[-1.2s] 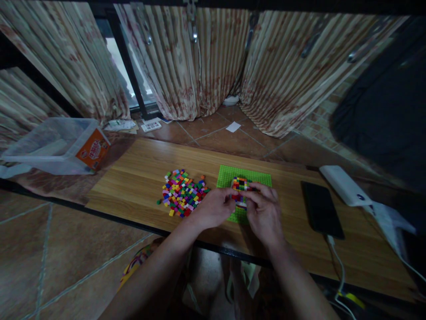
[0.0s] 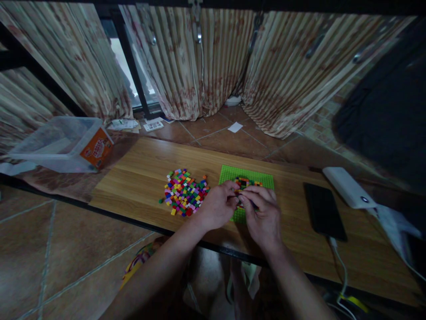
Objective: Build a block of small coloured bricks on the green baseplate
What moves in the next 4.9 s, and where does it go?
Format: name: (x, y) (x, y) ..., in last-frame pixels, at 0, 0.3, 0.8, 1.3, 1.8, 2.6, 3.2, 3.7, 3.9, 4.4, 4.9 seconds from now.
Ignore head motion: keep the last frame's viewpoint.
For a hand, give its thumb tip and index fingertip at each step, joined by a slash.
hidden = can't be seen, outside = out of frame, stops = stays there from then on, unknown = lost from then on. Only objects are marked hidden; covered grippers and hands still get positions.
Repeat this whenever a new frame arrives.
left hand: (237, 200)/(244, 195) (225, 199)/(233, 194) (229, 200)/(242, 197) (229, 201)/(241, 199) (228, 196)/(234, 195) (232, 197)/(238, 191) (238, 200)/(239, 194) (235, 199)/(240, 195) (233, 199)/(239, 194) (232, 198)/(238, 192) (234, 188)/(237, 191)
right hand: (243, 197)/(238, 195) (250, 194)/(244, 190) (241, 194)/(238, 194) (246, 197)/(238, 193) (247, 199)/(238, 193) (251, 197)/(241, 193) (250, 196)/(241, 192) (248, 200)/(235, 193) (248, 201)/(235, 194) (248, 206)/(234, 196) (266, 188)/(265, 183)

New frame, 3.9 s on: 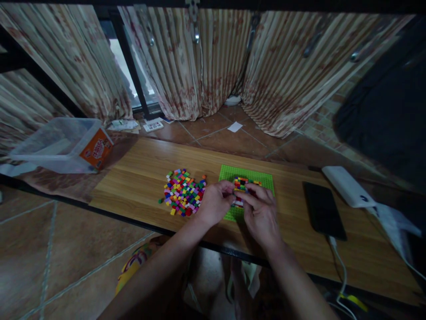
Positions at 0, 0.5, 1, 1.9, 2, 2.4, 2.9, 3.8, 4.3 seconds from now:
left hand: (232, 198)/(238, 193) (231, 198)/(237, 191) (233, 188)/(236, 191) (234, 187)/(235, 185) (234, 187)/(235, 185) (232, 185)/(234, 187) (233, 186)/(231, 184) (176, 175)/(181, 173) (196, 182)/(203, 179)
right hand: (247, 200)/(234, 194) (247, 206)/(233, 195) (265, 187)/(264, 183) (260, 187)/(257, 181) (265, 187)/(256, 181) (260, 188)/(255, 181) (262, 189)/(255, 181) (211, 193)/(205, 186) (211, 193)/(204, 191)

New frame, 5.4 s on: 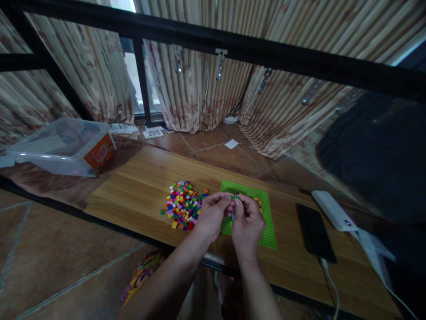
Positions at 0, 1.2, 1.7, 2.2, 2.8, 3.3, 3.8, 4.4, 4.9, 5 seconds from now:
small green brick: (234, 198) (237, 211) stops
left hand: (234, 197)/(234, 198) (230, 206)/(237, 211) (230, 208)/(237, 212) (230, 208)/(237, 212) (230, 207)/(237, 209) (234, 207)/(239, 205) (242, 205)/(242, 203) (232, 212)/(238, 210) stops
right hand: (239, 202)/(235, 198) (243, 213)/(241, 208) (247, 210)/(249, 212) (245, 207)/(250, 214) (242, 207)/(252, 208) (257, 208)/(253, 205) (244, 211)/(239, 206) (246, 214)/(244, 214) stops

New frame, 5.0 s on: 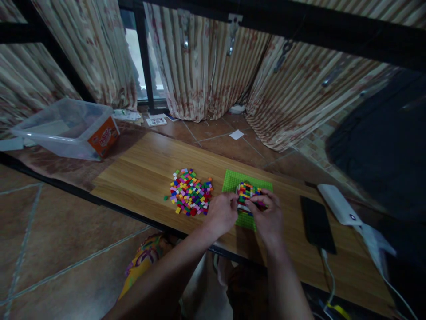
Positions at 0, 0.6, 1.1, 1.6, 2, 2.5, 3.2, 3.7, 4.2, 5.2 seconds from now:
left hand: (236, 200)/(242, 200) (208, 186)/(211, 182) (206, 185)/(207, 182) (205, 185)/(208, 182) (210, 186)/(211, 186) (214, 185)/(218, 184) (239, 196)/(245, 191) (246, 195)/(247, 192) (243, 196)/(245, 196) (238, 196)/(240, 203)
right hand: (249, 200)/(251, 202) (258, 198)/(255, 199) (259, 197)/(256, 198) (258, 197)/(254, 198) (257, 197)/(254, 197) (257, 196)/(254, 197) (246, 197)/(244, 191) (251, 195)/(249, 189) (251, 197)/(245, 193) (252, 201)/(251, 201)

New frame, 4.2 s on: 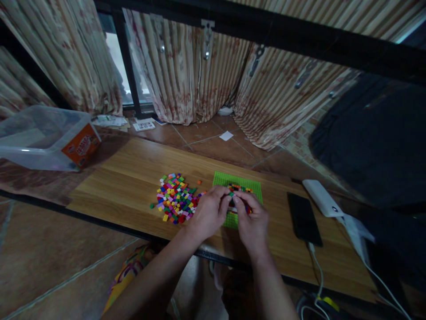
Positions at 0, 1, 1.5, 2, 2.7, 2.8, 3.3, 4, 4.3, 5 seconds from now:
left hand: (230, 198)/(233, 198) (226, 199)/(228, 206) (226, 199)/(229, 204) (227, 201)/(230, 203) (227, 202)/(232, 206) (227, 203)/(231, 208) (223, 199)/(228, 200) (225, 202)/(231, 202) (225, 203)/(230, 201) (229, 204)/(233, 205)
right hand: (237, 198)/(232, 195) (240, 203)/(240, 203) (241, 203)/(240, 203) (239, 202)/(239, 203) (232, 201)/(229, 197) (232, 202)/(228, 199) (251, 205)/(248, 203) (242, 205)/(243, 204) (242, 203)/(245, 205) (253, 200)/(255, 202)

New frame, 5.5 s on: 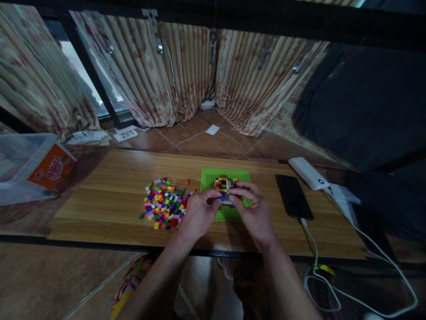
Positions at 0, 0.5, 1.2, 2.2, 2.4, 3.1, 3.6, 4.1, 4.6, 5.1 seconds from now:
small orange-red brick: hidden hidden hidden hidden hidden (204, 190) (220, 193) (213, 196) (218, 200) (220, 198)
left hand: (219, 200)/(224, 200) (215, 197)/(220, 197) (224, 194)/(216, 188) (200, 185)/(200, 181) (184, 188)/(189, 187) (202, 194)/(206, 193) (219, 199)/(220, 196) (213, 199)/(215, 194) (212, 205)/(221, 201) (217, 207)/(226, 201)
right hand: (232, 196)/(229, 192) (234, 197)/(232, 197) (232, 197)/(230, 199) (244, 190)/(242, 191) (246, 187)/(243, 189) (232, 191)/(229, 191) (222, 196)/(217, 195) (231, 191)/(227, 189) (226, 201)/(223, 200) (229, 196)/(228, 197)

